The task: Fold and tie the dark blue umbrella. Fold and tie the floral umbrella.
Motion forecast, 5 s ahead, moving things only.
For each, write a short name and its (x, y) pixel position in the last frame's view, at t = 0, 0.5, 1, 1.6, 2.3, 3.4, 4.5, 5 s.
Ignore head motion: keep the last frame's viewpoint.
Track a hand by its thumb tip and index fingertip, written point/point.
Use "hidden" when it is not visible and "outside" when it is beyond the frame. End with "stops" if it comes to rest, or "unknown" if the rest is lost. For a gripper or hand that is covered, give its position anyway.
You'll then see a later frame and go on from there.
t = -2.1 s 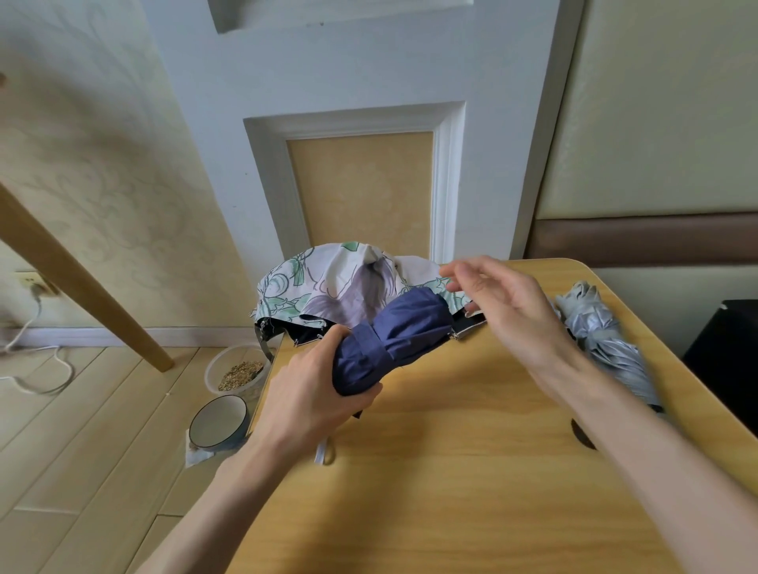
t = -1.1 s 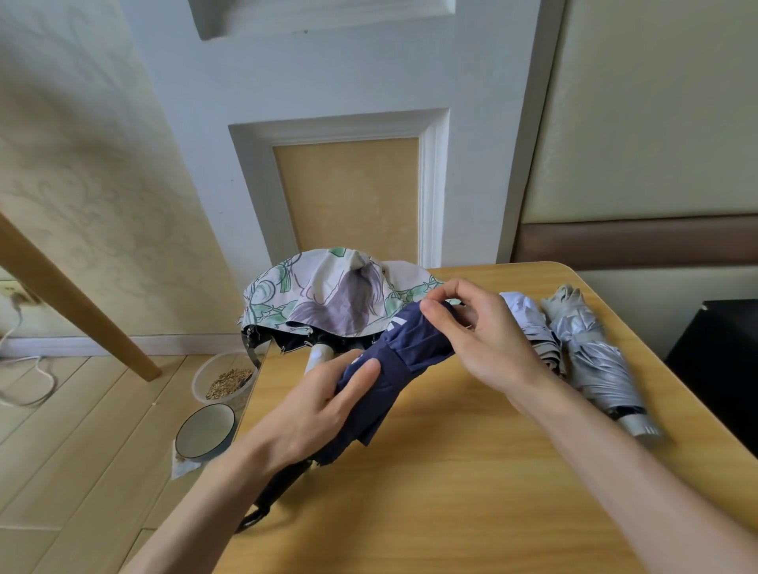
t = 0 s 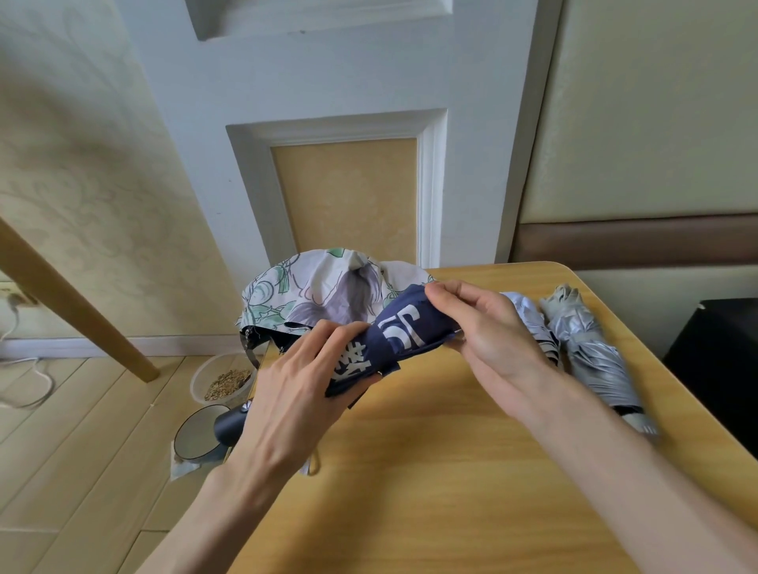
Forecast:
dark blue folding umbrella: (355, 361) (355, 362) (437, 358) (498, 328) stops
white and green floral umbrella: (328, 292) (328, 292) (328, 292) (328, 292) (318, 280) (336, 254) (324, 305) (357, 299)
left hand: (379, 370)/(362, 329) (377, 376)/(361, 330) (438, 341)/(448, 333) (484, 340)/(471, 325) (301, 340)/(282, 368) (365, 363)/(334, 361) (315, 307)/(291, 279) (343, 356)/(275, 249)
right hand: (428, 288)/(415, 295) (426, 320)/(424, 301) (427, 312)/(427, 314) (532, 326)/(549, 311) (379, 247)/(423, 237) (329, 244)/(352, 233) (278, 295)/(308, 246) (349, 253)/(353, 243)

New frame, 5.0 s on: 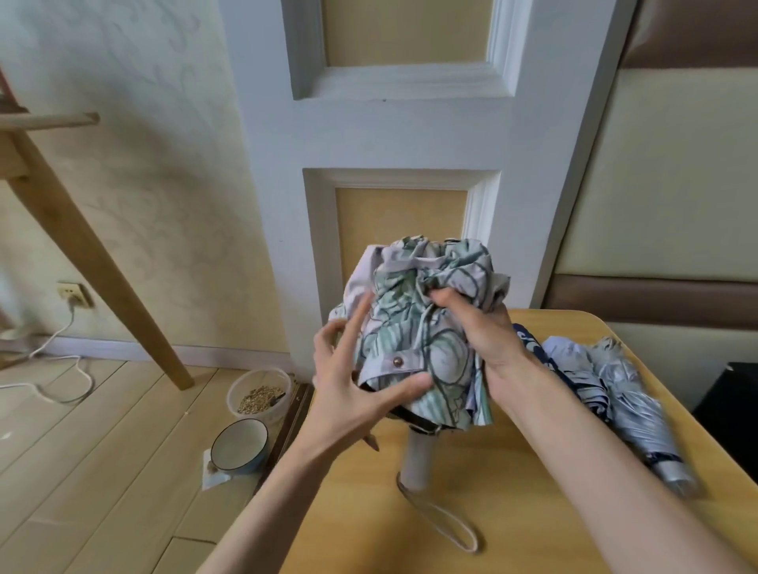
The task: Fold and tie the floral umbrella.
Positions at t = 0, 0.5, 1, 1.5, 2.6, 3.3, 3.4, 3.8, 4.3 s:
white and green floral umbrella: (417, 334) (410, 348) (403, 338) (412, 344) (421, 353) (407, 352) (413, 355) (427, 362) (420, 355)
right hand: (429, 296)/(433, 288) (420, 303)/(393, 306) (414, 276)/(409, 291) (394, 309)/(419, 282) (434, 340)/(433, 326) (416, 325)/(415, 295) (415, 313)/(435, 280) (422, 319)/(454, 293) (409, 305)/(441, 290)

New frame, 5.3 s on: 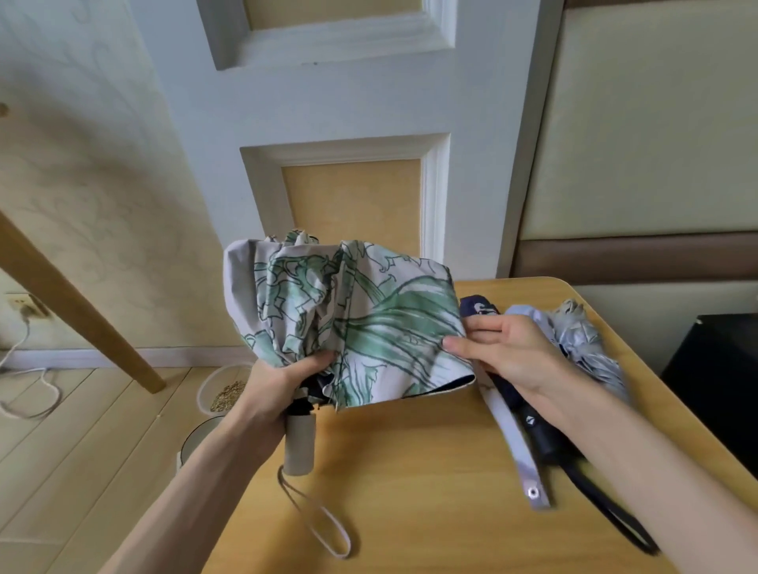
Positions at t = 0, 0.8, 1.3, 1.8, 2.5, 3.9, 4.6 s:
white and green floral umbrella: (326, 323) (325, 314) (326, 315) (356, 313) (359, 324) (424, 371) (416, 361)
left hand: (335, 359)/(327, 339) (328, 347)/(323, 333) (327, 352)/(319, 325) (386, 361)/(373, 330) (403, 390)/(401, 361) (444, 445)/(433, 365) (417, 391)/(319, 278)
right hand: (442, 349)/(444, 330) (441, 329)/(457, 322) (464, 326)/(455, 319) (401, 344)/(396, 329) (384, 330)/(371, 333) (416, 326)/(452, 281) (415, 317)/(453, 272)

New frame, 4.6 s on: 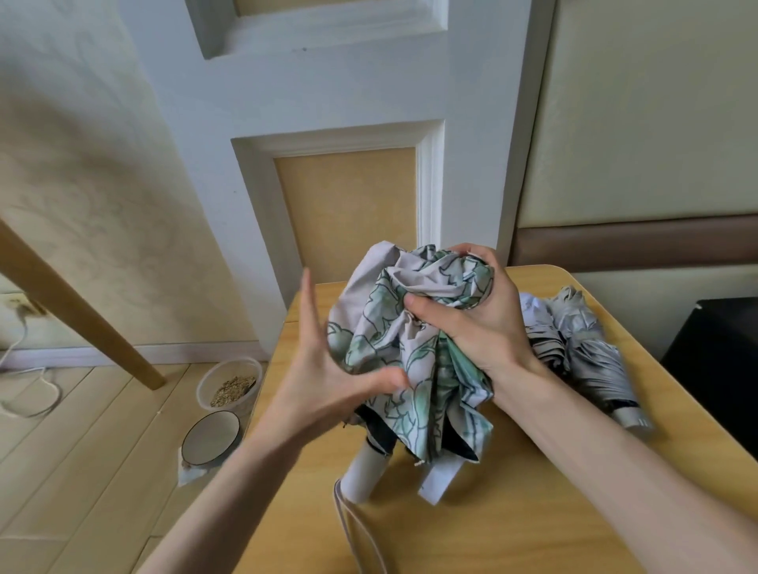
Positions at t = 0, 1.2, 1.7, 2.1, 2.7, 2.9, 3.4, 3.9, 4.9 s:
white and green floral umbrella: (412, 349) (430, 364) (426, 356) (375, 320) (351, 314) (338, 307) (333, 305) (379, 339) (351, 320)
left hand: (412, 378)/(313, 268) (462, 450)/(458, 397) (461, 431)/(447, 423) (391, 375)/(388, 354) (351, 360)/(338, 340) (342, 358)/(331, 342) (336, 359)/(323, 341) (379, 412)/(389, 403) (355, 409)/(374, 385)
right hand: (410, 305)/(448, 259) (411, 318)/(440, 267) (408, 310)/(438, 254) (436, 299)/(444, 278) (454, 316)/(458, 298) (455, 302)/(459, 290) (451, 294)/(448, 303) (308, 251)/(284, 223) (332, 245)/(344, 219)

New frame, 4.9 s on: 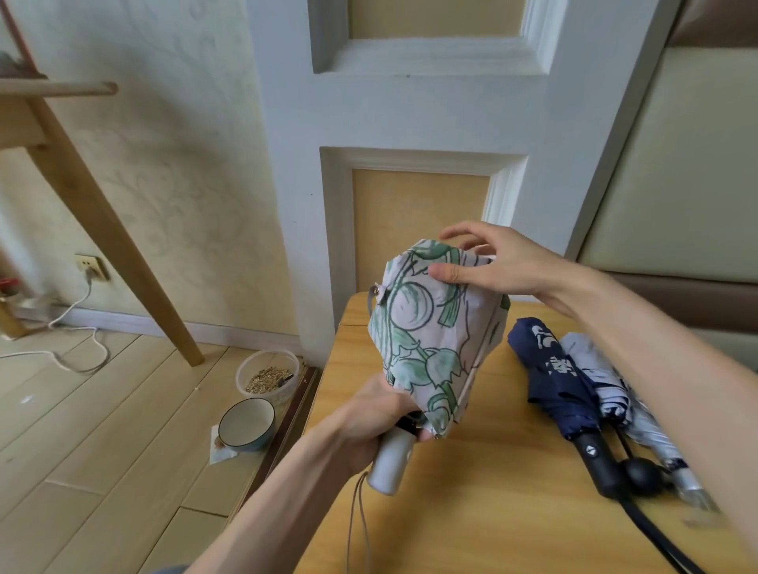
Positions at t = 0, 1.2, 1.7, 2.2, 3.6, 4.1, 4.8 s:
white and green floral umbrella: (432, 337) (455, 324) (448, 327) (452, 337) (429, 333) (428, 332) (436, 337)
left hand: (427, 423)/(442, 402) (462, 409)/(388, 304) (438, 399)/(408, 348) (444, 399)/(399, 346) (419, 402)/(374, 367) (428, 407)/(379, 365) (430, 418)/(385, 370)
right hand: (431, 265)/(435, 241) (424, 260)/(466, 272) (431, 273)/(445, 242) (442, 258)/(466, 254) (423, 239)/(441, 240) (411, 217)/(422, 238) (405, 264)/(407, 256)

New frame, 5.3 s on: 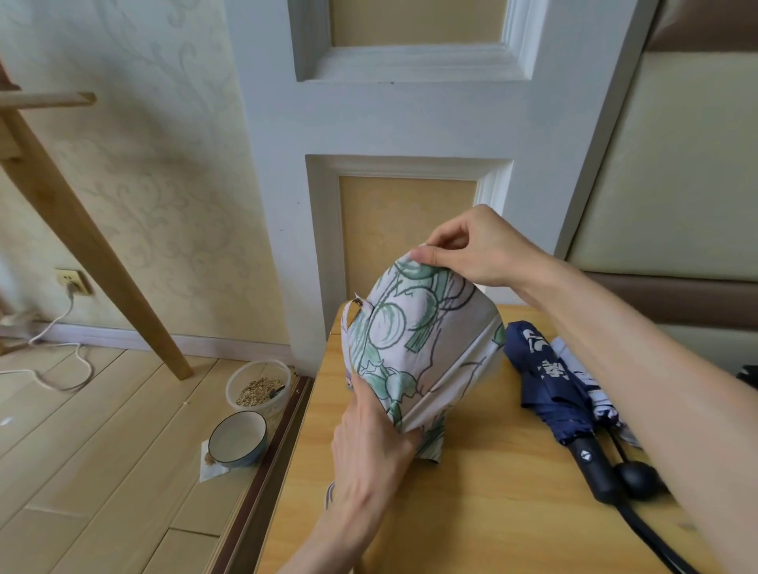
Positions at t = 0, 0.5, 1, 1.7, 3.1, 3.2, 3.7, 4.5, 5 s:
white and green floral umbrella: (422, 343) (428, 349) (423, 339) (449, 367) (454, 368) (442, 363) (439, 349) (390, 326) (381, 329)
left hand: (417, 424)/(365, 371) (432, 429)/(402, 384) (433, 421)/(403, 377) (473, 426)/(450, 395) (483, 457)/(478, 423) (472, 445)/(468, 421) (442, 394)/(428, 411) (407, 355)/(398, 372) (406, 357)/(398, 363)
right hand: (407, 252)/(416, 261) (409, 274)/(414, 266) (404, 282)/(412, 268) (437, 292)/(451, 264) (421, 293)/(425, 264) (437, 281)/(433, 255) (538, 306)/(513, 315) (482, 396)/(483, 307) (509, 355)/(517, 357)

